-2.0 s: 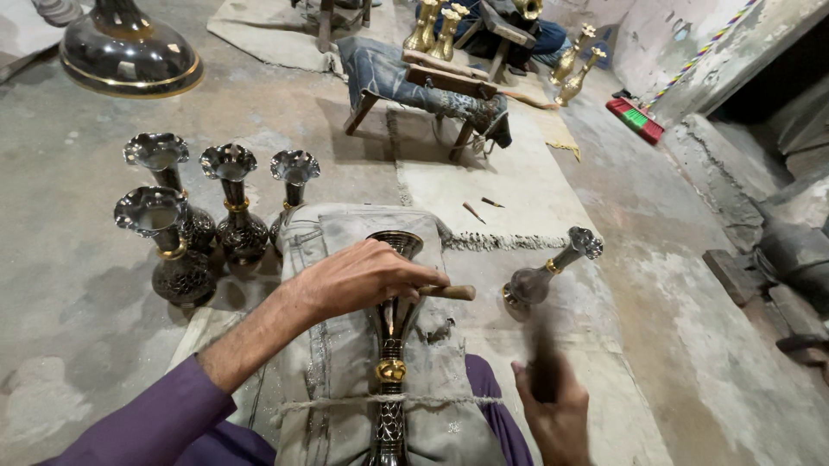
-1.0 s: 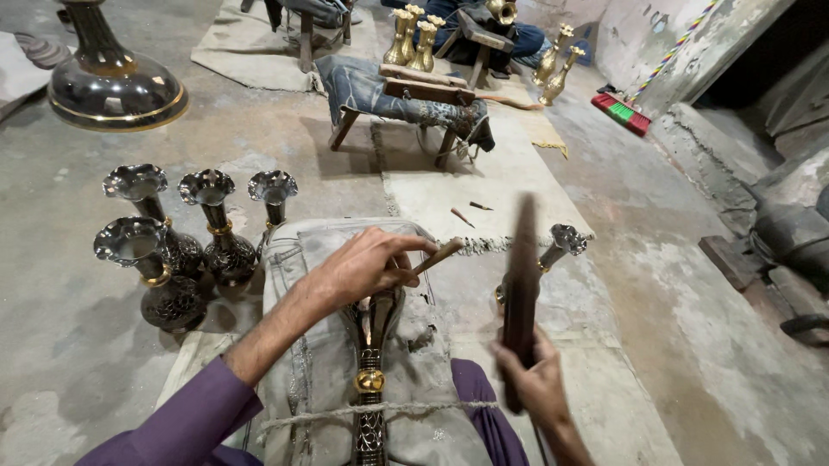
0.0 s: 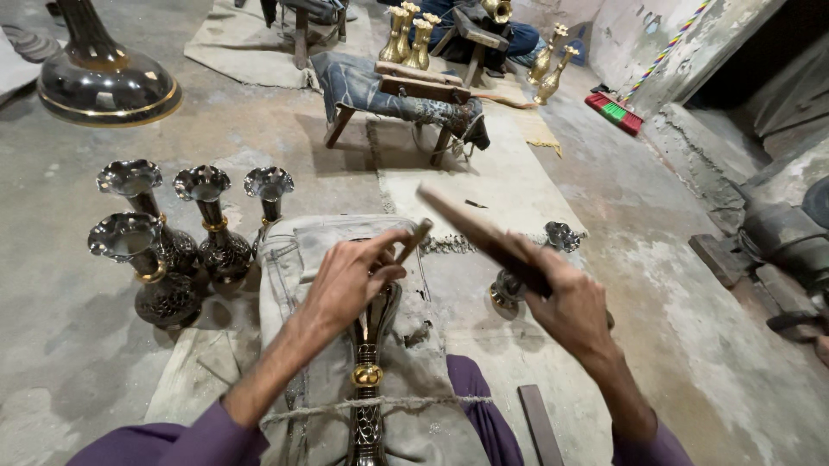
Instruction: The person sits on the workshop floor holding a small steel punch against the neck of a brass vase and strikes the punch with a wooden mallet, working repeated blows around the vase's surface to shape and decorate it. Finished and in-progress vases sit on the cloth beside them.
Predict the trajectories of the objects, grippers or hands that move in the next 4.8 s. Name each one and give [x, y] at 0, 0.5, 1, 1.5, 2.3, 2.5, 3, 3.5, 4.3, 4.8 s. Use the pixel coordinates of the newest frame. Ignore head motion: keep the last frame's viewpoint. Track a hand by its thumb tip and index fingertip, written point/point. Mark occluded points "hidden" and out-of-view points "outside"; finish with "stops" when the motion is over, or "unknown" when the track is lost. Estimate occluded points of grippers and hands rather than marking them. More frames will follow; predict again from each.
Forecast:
small steel punch: [409, 246] [382, 251] [368, 251] [374, 249] [427, 266] [432, 272] [428, 267] [408, 249] [374, 251] [355, 252]
long wooden mallet: [505, 252] [485, 221] [448, 193] [452, 203] [491, 317] [529, 293] [528, 282] [518, 253] [462, 214] [430, 197]
left hand: [399, 267]/[412, 237] [384, 269]/[381, 241] [383, 269]/[367, 238] [384, 267]/[376, 239] [402, 285]/[432, 259] [408, 289]/[433, 267] [404, 289]/[428, 258] [394, 276]/[407, 241] [381, 271]/[371, 244] [375, 271]/[356, 244]
right hand: [526, 287]/[519, 234] [517, 243]/[479, 189] [499, 220]/[463, 162] [490, 217]/[453, 174] [510, 336]/[492, 290] [512, 332]/[526, 288] [512, 320]/[523, 278] [518, 276]/[515, 221] [493, 220]/[454, 185] [477, 211]/[429, 159]

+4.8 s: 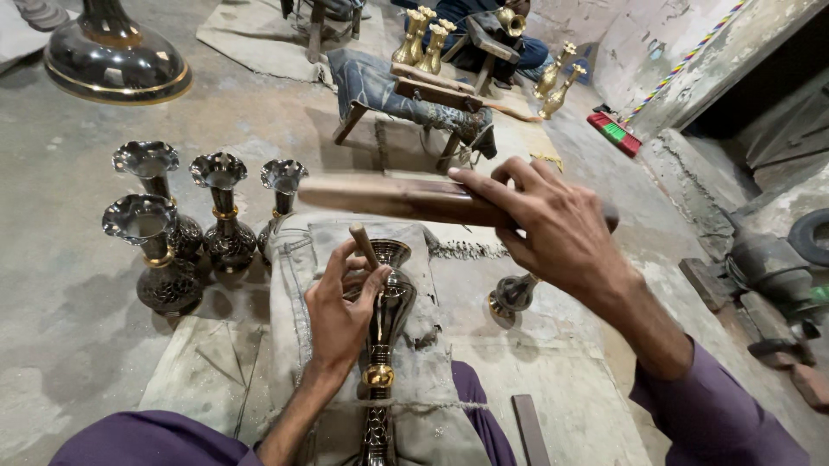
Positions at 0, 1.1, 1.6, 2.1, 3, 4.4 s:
small steel punch: [367, 251] [406, 244] [432, 267] [426, 259] [383, 243] [365, 244]
long wooden mallet: [451, 203] [495, 208] [501, 274] [510, 257] [504, 202] [418, 163]
left hand: [384, 271]/[367, 244] [400, 273]/[407, 236] [409, 287]/[437, 261] [408, 282]/[428, 252] [389, 268]/[380, 236] [382, 268]/[366, 240]
right hand: [495, 220]/[455, 166] [528, 250]/[513, 191] [524, 313]/[533, 270] [528, 300]/[532, 254] [511, 215]/[460, 159] [498, 199]/[447, 155]

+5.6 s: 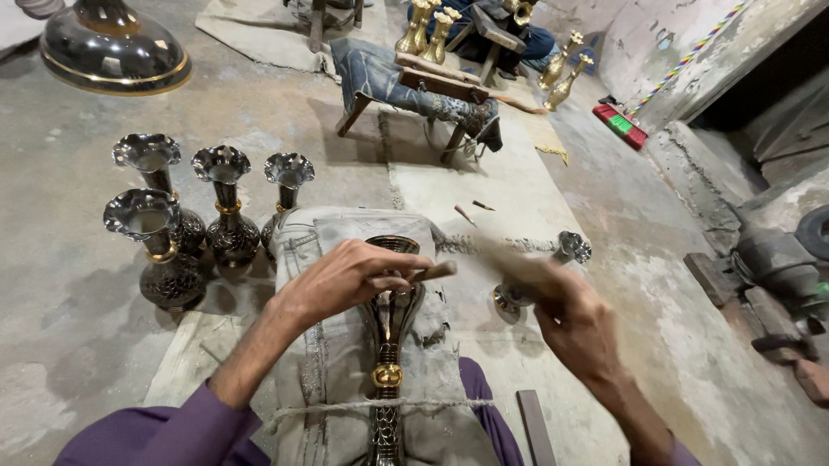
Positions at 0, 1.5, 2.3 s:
small steel punch: [429, 273] [360, 258] [369, 241]
long wooden mallet: [525, 276] [483, 221] [373, 448]
left hand: [407, 291]/[434, 265] [375, 274]/[364, 248] [373, 265]/[366, 214]
right hand: [539, 296]/[548, 260] [513, 227]/[478, 194] [424, 452]/[418, 443]

